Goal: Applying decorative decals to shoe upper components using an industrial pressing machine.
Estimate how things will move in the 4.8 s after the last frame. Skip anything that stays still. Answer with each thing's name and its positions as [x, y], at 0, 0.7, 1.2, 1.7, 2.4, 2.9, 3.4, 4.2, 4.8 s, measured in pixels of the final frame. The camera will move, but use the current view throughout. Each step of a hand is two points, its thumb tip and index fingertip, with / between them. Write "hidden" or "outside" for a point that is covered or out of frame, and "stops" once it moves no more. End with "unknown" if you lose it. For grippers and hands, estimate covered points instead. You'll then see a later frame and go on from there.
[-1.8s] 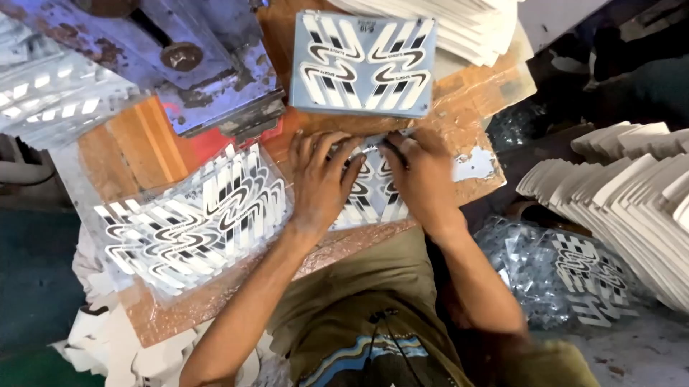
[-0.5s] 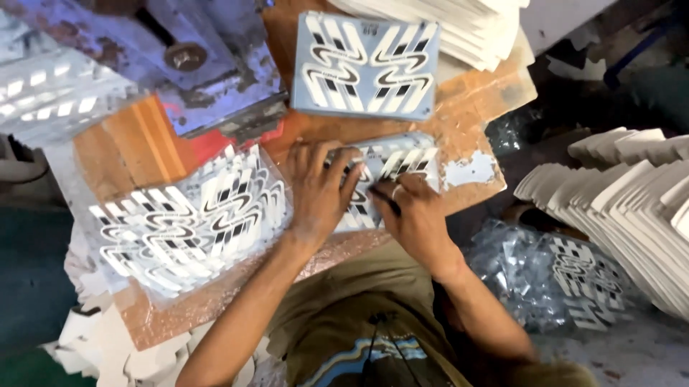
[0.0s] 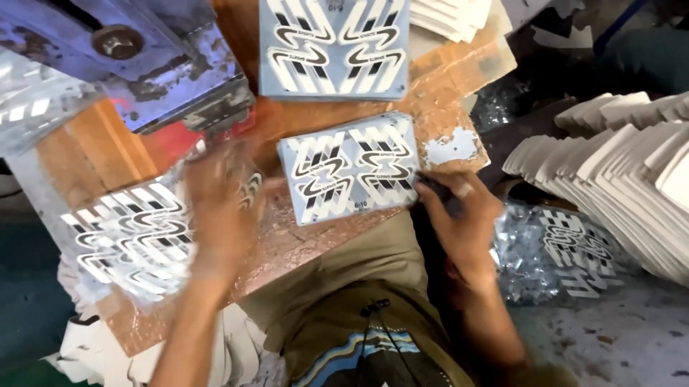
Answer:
small black wiping cloth: [433, 188] [448, 204] [465, 207] [468, 209] [431, 160] [387, 126] [423, 211] [438, 198] [446, 194]
left hand: [283, 186]/[257, 136] [347, 150]/[336, 127] [309, 141]/[306, 133] [357, 215]/[353, 205] [358, 140]/[337, 108] [344, 138]/[337, 111] [343, 141]/[342, 118] [347, 141]/[341, 121] [346, 137]/[342, 118]
right hand: [421, 183]/[432, 171] [443, 202]/[454, 194] [455, 206]/[464, 196] [460, 210]/[468, 199] [422, 165]/[429, 145] [379, 134]/[393, 120] [420, 216]/[422, 192] [446, 202]/[446, 189] [462, 198]/[461, 183]

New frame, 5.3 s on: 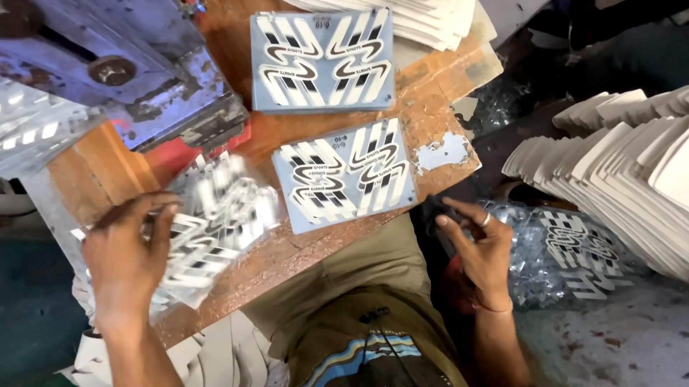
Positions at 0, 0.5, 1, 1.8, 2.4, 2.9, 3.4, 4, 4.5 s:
small black wiping cloth: [435, 212] [393, 203] [353, 182] [396, 190] [373, 225] [402, 170] [361, 134] [431, 211] [396, 241]
clear striped decal sheet: hidden hidden hidden [346, 171] [340, 179] [192, 218] [192, 218] hidden hidden
clear striped decal sheet: hidden hidden hidden hidden hidden [346, 172] [346, 172] [211, 215] [194, 223]
left hand: [174, 211]/[172, 198] [344, 151]/[326, 124] [333, 156]/[327, 128] [334, 156]/[319, 129] [325, 164]/[319, 155] [328, 175]/[301, 135] [333, 155]/[322, 130] [192, 206]/[187, 198] [337, 156]/[327, 137]
right hand: [441, 219]/[447, 200] [398, 216]/[391, 207] [369, 189]/[364, 183] [399, 199]/[398, 185] [374, 229]/[370, 217] [398, 175]/[405, 166] [355, 138]/[363, 135] [439, 214]/[438, 201] [382, 240]/[383, 229]

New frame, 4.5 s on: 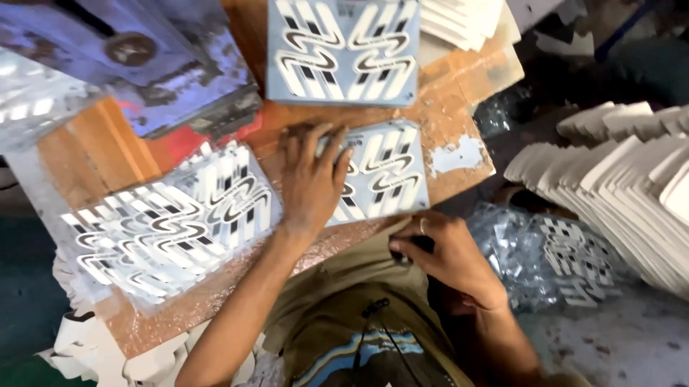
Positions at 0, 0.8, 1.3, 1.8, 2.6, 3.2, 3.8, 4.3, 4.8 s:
small black wiping cloth: [409, 247] [427, 230] [440, 236] [446, 232] [454, 221] [413, 156] [369, 137] [447, 206] [395, 220]
clear striped decal sheet: [362, 175] [360, 177] [366, 180] [359, 182] [203, 236] [182, 215] [182, 215] hidden hidden
clear striped decal sheet: hidden hidden hidden hidden [359, 173] [359, 173] [352, 176] [224, 226] [202, 219]
left hand: [351, 155]/[342, 134] [343, 146]/[340, 141] [367, 176]/[347, 136] [327, 168]/[327, 154] [181, 218]/[183, 202] [347, 154]/[343, 126] [345, 155]/[342, 133] [205, 204]/[215, 193] [359, 162]/[344, 129]
right hand: [395, 246]/[396, 234] [434, 229]/[435, 219] [441, 231]/[443, 219] [448, 229]/[450, 218] [462, 222]/[463, 210] [410, 154]/[416, 142] [360, 155]/[365, 150] [460, 210]/[461, 200] [390, 236]/[390, 224]

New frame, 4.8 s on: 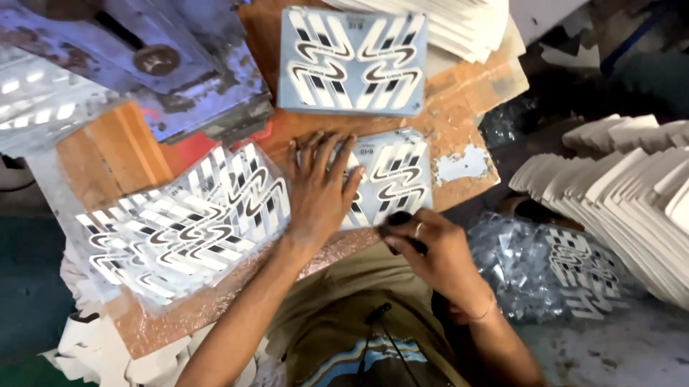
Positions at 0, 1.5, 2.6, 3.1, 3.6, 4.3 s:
small black wiping cloth: [398, 226] [399, 214] [419, 197] [379, 203] [437, 200] [381, 198]
clear striped decal sheet: hidden hidden [366, 180] [362, 181] [220, 225] [214, 221]
left hand: [364, 169]/[350, 136] [358, 167]/[351, 136] [361, 171]/[343, 136] [355, 170]/[349, 154] [285, 195]/[270, 168] [359, 170]/[349, 141]
right hand: [392, 241]/[393, 229] [402, 217]/[398, 208] [413, 197]/[418, 189] [375, 207]/[376, 198] [432, 196]/[439, 184] [374, 198]/[374, 190]

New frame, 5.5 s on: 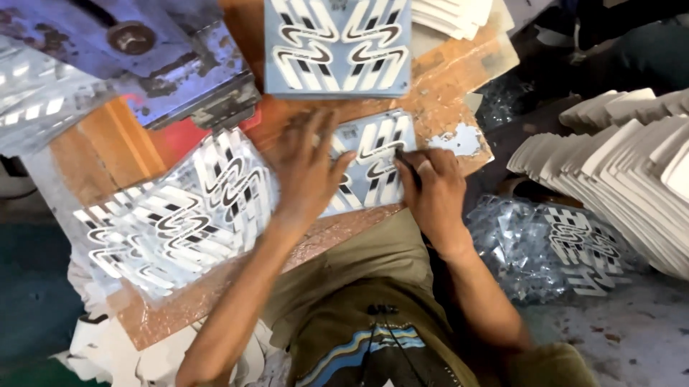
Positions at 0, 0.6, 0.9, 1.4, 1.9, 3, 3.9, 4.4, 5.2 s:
small black wiping cloth: [407, 164] [367, 181] [433, 215] [410, 197] [375, 203] [390, 152] [433, 186] [388, 147] [433, 191]
clear striped decal sheet: [357, 164] [357, 162] [265, 217] [199, 213] [199, 213] hidden hidden hidden hidden
clear striped decal sheet: hidden hidden [358, 161] [358, 161] [357, 167] [187, 204] hidden hidden hidden
clear striped decal sheet: hidden hidden hidden hidden hidden [362, 167] [226, 204] [202, 210] hidden
clear striped decal sheet: hidden hidden hidden hidden hidden hidden [358, 168] [358, 168] [222, 209]
left hand: [356, 155]/[335, 112] [346, 147]/[342, 131] [266, 203]/[269, 191] [355, 147]/[339, 119] [340, 148]/[336, 137] [347, 152]/[341, 132] [266, 186]/[247, 144] [348, 156]/[337, 132] [244, 182]/[215, 141]
right hand: [399, 164]/[407, 158] [364, 177]/[365, 169] [432, 219]/[436, 207] [404, 193]/[404, 187] [368, 210]/[370, 201] [378, 151]/[383, 144] [429, 180]/[438, 174] [379, 146]/[385, 142] [434, 191]/[443, 183]

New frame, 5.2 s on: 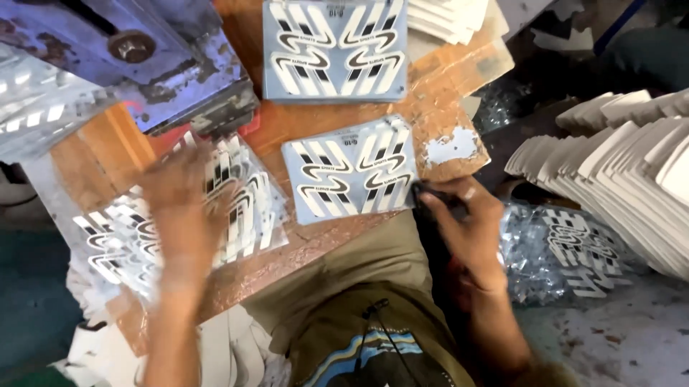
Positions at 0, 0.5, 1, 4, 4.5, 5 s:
small black wiping cloth: [426, 195] [387, 167] [414, 230] hidden hidden hidden
clear striped decal sheet: [213, 213] [186, 214] [186, 214] hidden hidden hidden
clear striped decal sheet: [351, 171] [351, 171] [332, 181] hidden hidden hidden
left hand: [236, 186]/[207, 144] [342, 159]/[328, 133] [311, 178]/[313, 172] [161, 279]/[146, 252] [144, 282]/[143, 267] [133, 278]/[124, 264]
right hand: [427, 194]/[436, 186] [375, 165]/[377, 165] [404, 235]/[404, 223] unknown

